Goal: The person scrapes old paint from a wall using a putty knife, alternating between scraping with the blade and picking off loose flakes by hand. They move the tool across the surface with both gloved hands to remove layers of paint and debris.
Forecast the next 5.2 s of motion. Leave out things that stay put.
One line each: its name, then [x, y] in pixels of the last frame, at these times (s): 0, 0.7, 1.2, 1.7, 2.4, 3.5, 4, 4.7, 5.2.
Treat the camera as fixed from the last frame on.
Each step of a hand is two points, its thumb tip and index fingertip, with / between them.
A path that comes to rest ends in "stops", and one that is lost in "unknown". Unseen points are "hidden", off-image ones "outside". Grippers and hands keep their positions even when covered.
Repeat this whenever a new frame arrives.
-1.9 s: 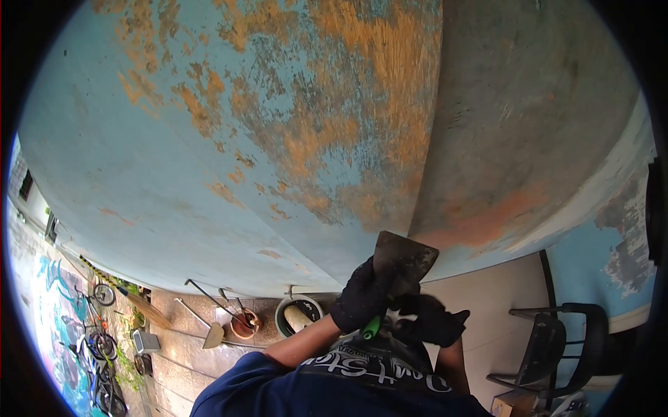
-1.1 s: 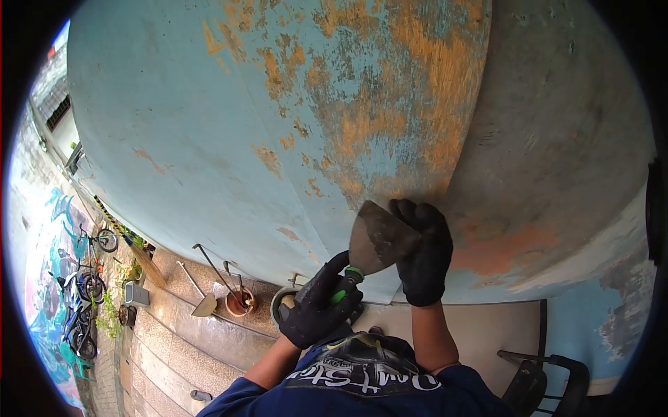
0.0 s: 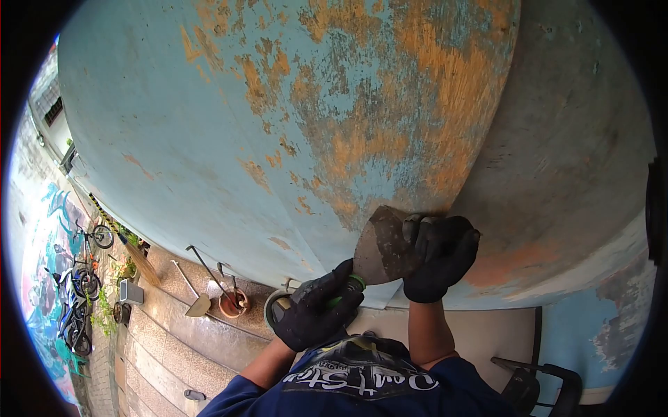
right hand: [478, 229]/[438, 242] [468, 226]/[437, 240] [459, 231]/[433, 245] [461, 224]/[430, 245] [471, 222]/[436, 238] [468, 217]/[437, 238] [468, 215]/[434, 236] [466, 215]/[433, 234] [466, 220]/[433, 242]

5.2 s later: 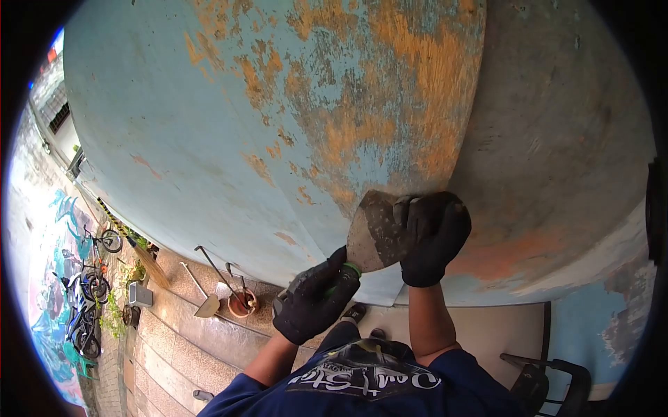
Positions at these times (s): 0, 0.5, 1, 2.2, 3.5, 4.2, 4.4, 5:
putty knife with green and black handle: [366, 247] [366, 245] [364, 244] [371, 248] [352, 240] [356, 246] stops
left hand: [351, 283]/[343, 249] [352, 280]/[347, 247] [350, 271]/[346, 244] [361, 279]/[357, 268] [338, 279]/[330, 250] [343, 281]/[333, 254] [343, 279]/[332, 250] [332, 277]/[329, 249]
right hand: [459, 201]/[429, 224] [456, 197]/[428, 221] [452, 197]/[426, 224] [455, 217]/[420, 229] [454, 222]/[411, 234] [476, 371]/[474, 343] [510, 324]/[498, 296] [502, 283]/[467, 223]

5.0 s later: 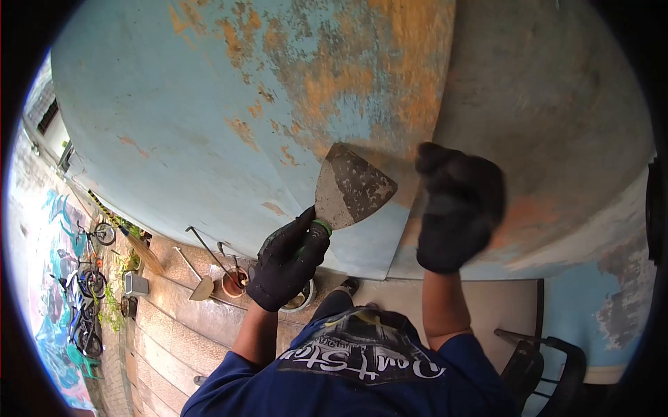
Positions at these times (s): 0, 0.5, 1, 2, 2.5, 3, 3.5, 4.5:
putty knife with green and black handle: [337, 205] [340, 205] [330, 196] stops
right hand: [493, 226]/[451, 165] [449, 189]/[391, 186] [444, 179]/[390, 189] [440, 184]/[390, 189] [435, 177]/[385, 187] [439, 180]/[389, 191] [440, 177]/[387, 187] [425, 160]/[392, 183]

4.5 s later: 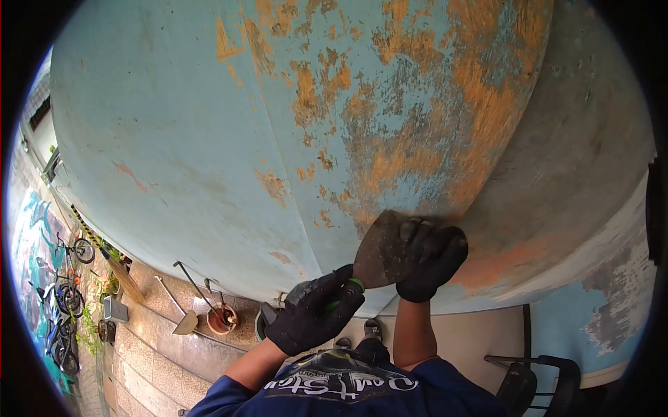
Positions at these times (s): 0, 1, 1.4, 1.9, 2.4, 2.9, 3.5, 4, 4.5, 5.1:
putty knife with green and black handle: [374, 264] [380, 268] [376, 267] [375, 264] [385, 299] [373, 284] [388, 282] [384, 274] stops
left hand: [358, 300]/[351, 269] [368, 311]/[365, 284] [359, 300]/[360, 269] [360, 295]/[355, 266] [372, 322]/[376, 306] [367, 283]/[371, 272] [383, 269]/[395, 257] [374, 258]/[388, 248] [374, 256]/[390, 248] [374, 248]/[388, 245]
right hand: [469, 236]/[437, 254] [464, 235]/[435, 247] [459, 237]/[433, 251] [466, 232]/[439, 251] [398, 332]/[394, 295] [398, 335]/[405, 304] [413, 333]/[422, 302] [405, 326]/[419, 293] [395, 329]/[411, 301] [401, 310]/[409, 294]

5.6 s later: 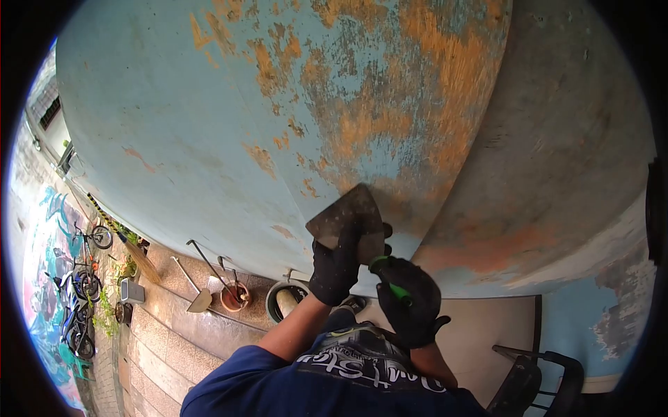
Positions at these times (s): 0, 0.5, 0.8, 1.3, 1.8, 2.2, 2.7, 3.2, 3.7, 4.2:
left hand: [352, 221]/[366, 217] [356, 219]/[371, 217] [352, 215]/[367, 215] [351, 219]/[365, 215] [355, 217]/[371, 215] [349, 210]/[360, 202] [359, 237]/[374, 232] [352, 239]/[368, 228] [359, 234]/[372, 224] [353, 231]/[374, 227]
right hand: [382, 287]/[389, 269] [379, 288]/[387, 270] [383, 285]/[391, 269] [380, 287]/[387, 272] [379, 289]/[386, 274] [374, 287]/[383, 272] [380, 297]/[385, 283] [377, 307]/[386, 285] [393, 268]/[408, 233] [365, 300]/[394, 254]

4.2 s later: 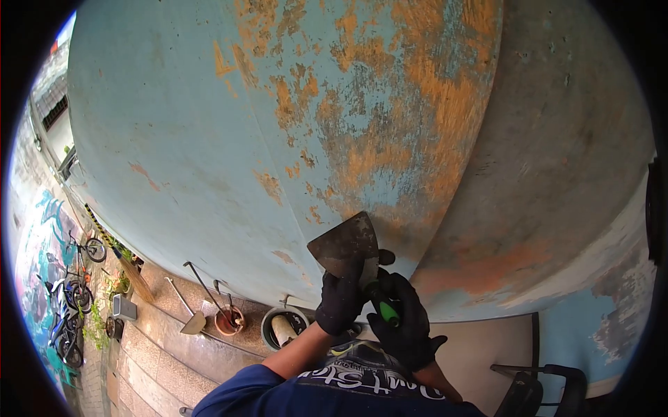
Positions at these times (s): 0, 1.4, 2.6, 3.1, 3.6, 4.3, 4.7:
putty knife with green and black handle: [358, 266] [355, 249] [362, 257] [358, 251] [361, 258] [361, 255] [363, 264]
left hand: [356, 254]/[375, 250] [356, 240]/[372, 245] [363, 240]/[379, 244] [354, 234]/[373, 238] [356, 238]/[374, 241] [369, 246]/[371, 242] [357, 240]/[377, 245]
right hand: [366, 319]/[394, 275] [366, 305]/[379, 274] [373, 309]/[388, 274] [371, 305]/[384, 269] [372, 310]/[387, 273] [376, 310]/[389, 272] [372, 312]/[386, 276]

